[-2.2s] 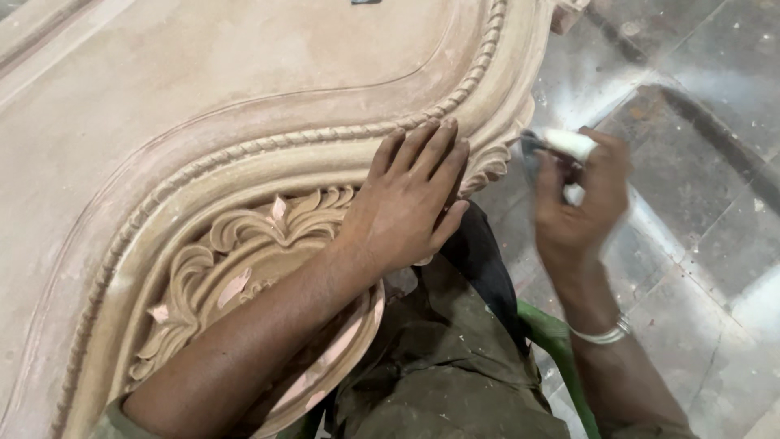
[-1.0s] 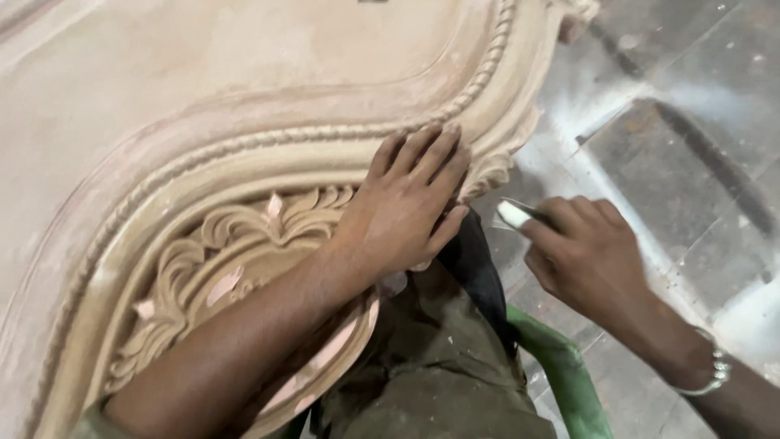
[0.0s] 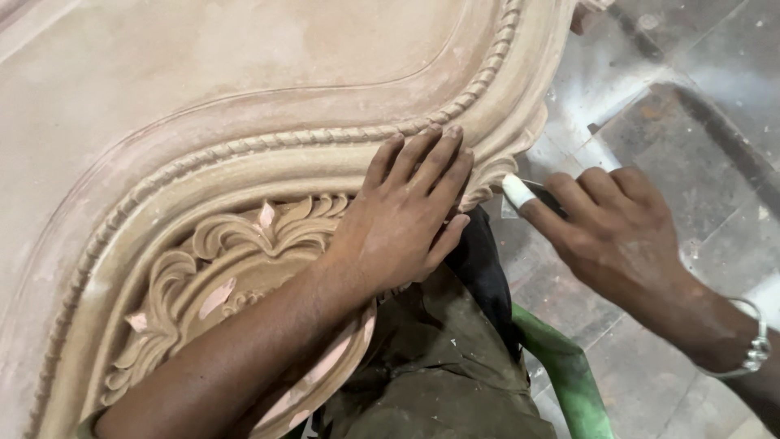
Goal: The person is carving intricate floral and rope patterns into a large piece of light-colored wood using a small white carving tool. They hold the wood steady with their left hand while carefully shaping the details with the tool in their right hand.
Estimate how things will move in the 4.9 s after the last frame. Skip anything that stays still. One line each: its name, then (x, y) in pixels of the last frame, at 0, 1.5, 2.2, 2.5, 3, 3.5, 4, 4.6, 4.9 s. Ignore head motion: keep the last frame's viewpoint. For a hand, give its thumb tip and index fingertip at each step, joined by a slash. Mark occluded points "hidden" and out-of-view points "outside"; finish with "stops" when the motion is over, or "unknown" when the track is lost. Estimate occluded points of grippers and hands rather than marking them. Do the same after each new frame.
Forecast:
small folded piece of dark grey sandpaper: (522, 198) (497, 187) (485, 184) (498, 175) (481, 191) (450, 202) (432, 193) (417, 185) (420, 178)
left hand: (463, 218)/(461, 149) (431, 251)/(417, 158) (429, 252)/(418, 165) (430, 252)/(419, 166) (427, 252)/(420, 166) (433, 257)/(399, 146) (434, 257)/(396, 141) (432, 255)/(397, 141) (432, 255)/(390, 134)
right hand: (552, 214)/(529, 201) (507, 191)/(520, 199) (484, 187)/(493, 184) (502, 168)/(508, 167) (481, 187)/(492, 183) (454, 198)/(469, 193) (446, 205)/(454, 196) (432, 180)/(435, 170) (433, 175)/(444, 168)

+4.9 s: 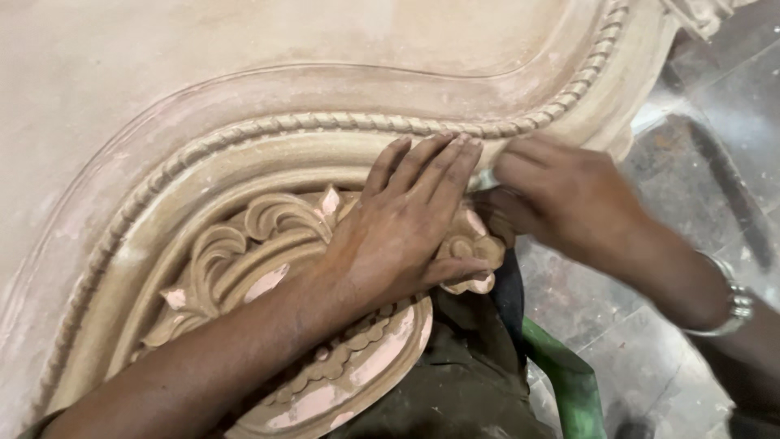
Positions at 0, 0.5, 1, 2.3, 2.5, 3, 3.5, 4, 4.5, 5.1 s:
small folded piece of dark grey sandpaper: (480, 193) (475, 189) (476, 199) (492, 207) (495, 206) (500, 203) (539, 209) (516, 208) (534, 205) (470, 219)
left hand: (488, 278)/(468, 143) (484, 279)/(449, 121) (479, 284)/(448, 124) (482, 275)/(461, 135) (481, 278)/(461, 140) (480, 273)/(463, 139) (475, 275)/(461, 148) (474, 274)/(467, 153) (475, 269)/(464, 154) (474, 271)/(457, 140)
right hand: (495, 193)/(509, 187) (479, 183)/(507, 189) (487, 201)/(504, 192) (499, 201)/(528, 195) (554, 185)/(554, 176) (534, 191)/(528, 193) (561, 234)/(559, 211) (544, 229)/(538, 208) (533, 231)/(545, 209) (481, 217)/(495, 222)

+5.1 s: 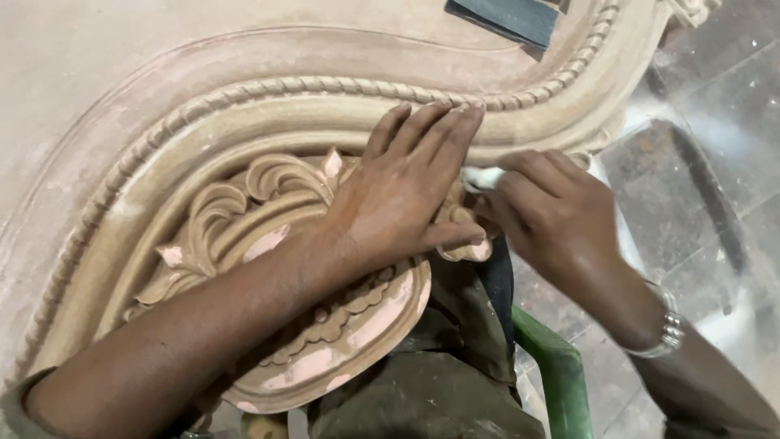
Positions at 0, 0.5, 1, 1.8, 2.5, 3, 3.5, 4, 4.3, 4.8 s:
small folded piece of dark grey sandpaper: (478, 190) (470, 176) (542, 191) (506, 199) (522, 196) (532, 194) (508, 185) (549, 214) (541, 221) (510, 199)
left hand: (481, 243)/(468, 114) (479, 248)/(471, 108) (476, 244)/(470, 110) (483, 244)/(473, 113) (473, 280)/(484, 127) (472, 277)/(482, 120) (473, 269)/(479, 116) (473, 271)/(478, 114) (476, 269)/(486, 113) (468, 270)/(473, 125)
right hand: (488, 188)/(502, 193) (486, 185)/(509, 185) (500, 186)/(517, 189) (486, 205)/(519, 209) (537, 205)/(517, 189) (523, 209)/(540, 202) (509, 204)/(517, 188) (529, 197)/(538, 195) (519, 201)/(529, 189) (520, 202)/(537, 204)

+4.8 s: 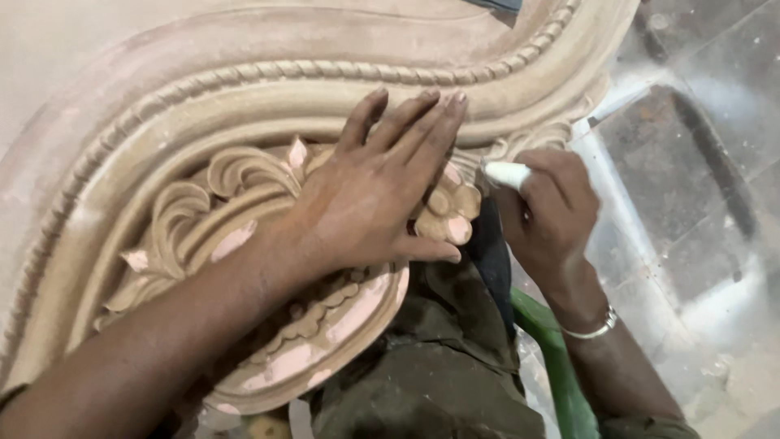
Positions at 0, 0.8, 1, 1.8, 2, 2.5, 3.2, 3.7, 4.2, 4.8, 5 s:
small folded piece of dark grey sandpaper: (497, 184) (517, 188) (560, 194) (523, 172) (561, 176) (540, 194) (571, 189) (522, 192) (533, 192) (532, 184) (489, 180)
left hand: (456, 261)/(452, 107) (457, 263)/(455, 116) (461, 259)/(463, 111) (454, 255)/(464, 131) (453, 259)/(462, 134) (452, 261)/(464, 140) (454, 261)/(462, 143) (458, 259)/(470, 143) stops
right hand: (508, 187)/(525, 188) (518, 185)/(535, 182) (525, 176)/(529, 171) (527, 170)/(539, 163) (537, 167)/(546, 159) (518, 180)/(530, 174) (538, 171)/(558, 167) (528, 195)/(546, 179) (549, 182)/(542, 179) (528, 176)/(527, 173) (526, 194)/(526, 189)

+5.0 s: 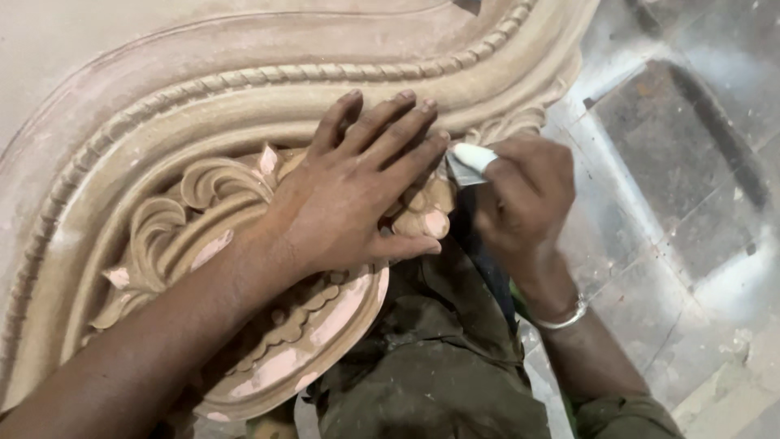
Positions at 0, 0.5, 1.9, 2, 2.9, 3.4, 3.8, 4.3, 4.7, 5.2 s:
small folded piece of dark grey sandpaper: (466, 171) (525, 178) (538, 172) (534, 188) (443, 195) (417, 167) (447, 188) (393, 215) (389, 168) (420, 222)
left hand: (433, 258)/(439, 135) (438, 251)/(441, 139) (437, 255)/(438, 141) (434, 256)/(435, 141) (414, 295)/(418, 233) (396, 246)/(370, 160) (394, 249)/(369, 161) (399, 288)/(343, 132) (398, 290)/(345, 133) (398, 294)/(350, 132)
right hand: (504, 182)/(502, 177) (523, 181)/(518, 165) (532, 188)/(549, 171) (528, 179)/(539, 168) (480, 204)/(462, 187) (454, 194)/(442, 177) (464, 189)/(451, 181) (446, 215)/(412, 203) (453, 219)/(419, 208) (485, 253)/(455, 231)

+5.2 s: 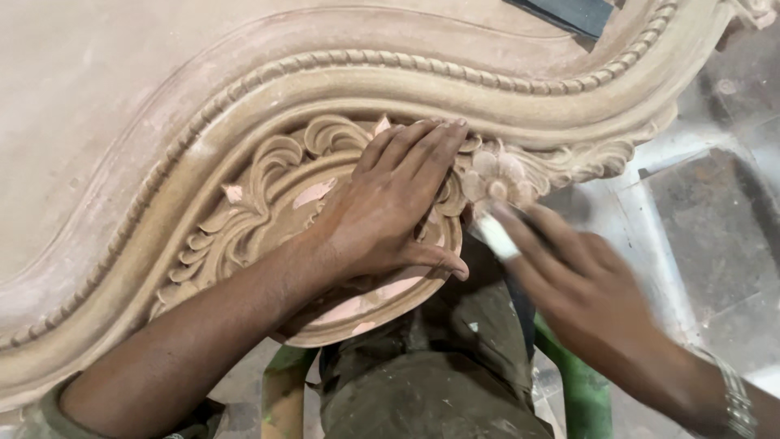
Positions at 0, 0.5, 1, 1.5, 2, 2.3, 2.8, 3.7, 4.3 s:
small folded piece of dark grey sandpaper: (487, 222) (489, 223) (490, 225) (491, 226) (504, 187) (502, 170) (483, 204) (522, 197) hidden
left hand: (458, 281)/(452, 127) (463, 281)/(456, 127) (460, 280)/(456, 134) (456, 285)/(460, 141) (459, 255)/(466, 138) (465, 245)/(463, 137) (471, 231)/(464, 142) (467, 246)/(460, 153) (467, 264)/(461, 157)
right hand: (545, 261)/(519, 236) (524, 256)/(503, 236) (525, 241)/(513, 228) (567, 220)/(502, 208) (549, 240)/(513, 238) (557, 177)/(534, 180) (511, 263)/(509, 257) (557, 243)/(534, 232) (523, 241)/(492, 217)

